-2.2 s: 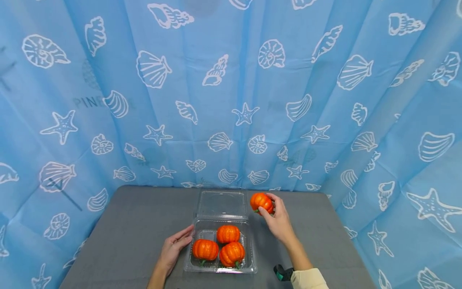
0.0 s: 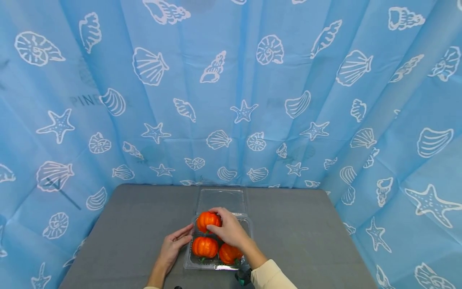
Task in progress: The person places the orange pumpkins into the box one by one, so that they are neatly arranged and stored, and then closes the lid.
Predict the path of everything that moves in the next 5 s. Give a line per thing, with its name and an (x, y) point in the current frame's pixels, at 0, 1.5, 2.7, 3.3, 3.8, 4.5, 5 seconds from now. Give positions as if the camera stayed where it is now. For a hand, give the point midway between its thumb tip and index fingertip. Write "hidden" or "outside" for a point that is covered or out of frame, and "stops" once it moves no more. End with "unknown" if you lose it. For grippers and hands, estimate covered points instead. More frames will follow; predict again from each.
right hand: (212, 219) (235, 210) (252, 213) (251, 212) (252, 208) stops

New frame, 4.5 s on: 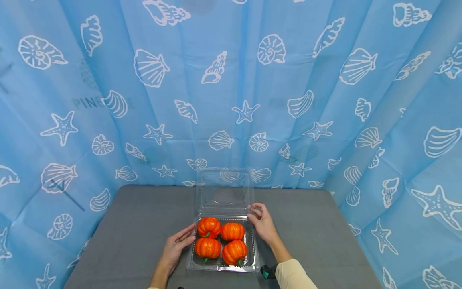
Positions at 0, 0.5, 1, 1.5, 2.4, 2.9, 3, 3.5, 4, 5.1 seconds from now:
clear plastic clamshell box: (222, 234) (223, 234) (223, 235) (223, 239) (223, 240) (222, 242) (223, 242) (224, 242) (227, 228) (229, 210)
left hand: (199, 230) (199, 230) (199, 231) (199, 231) (194, 226) (195, 234) (196, 236) (196, 239) (199, 233) (207, 228)
right hand: (254, 211) (256, 209) (258, 213) (259, 220) (261, 223) (260, 230) (261, 234) (265, 265) (264, 248) (260, 230)

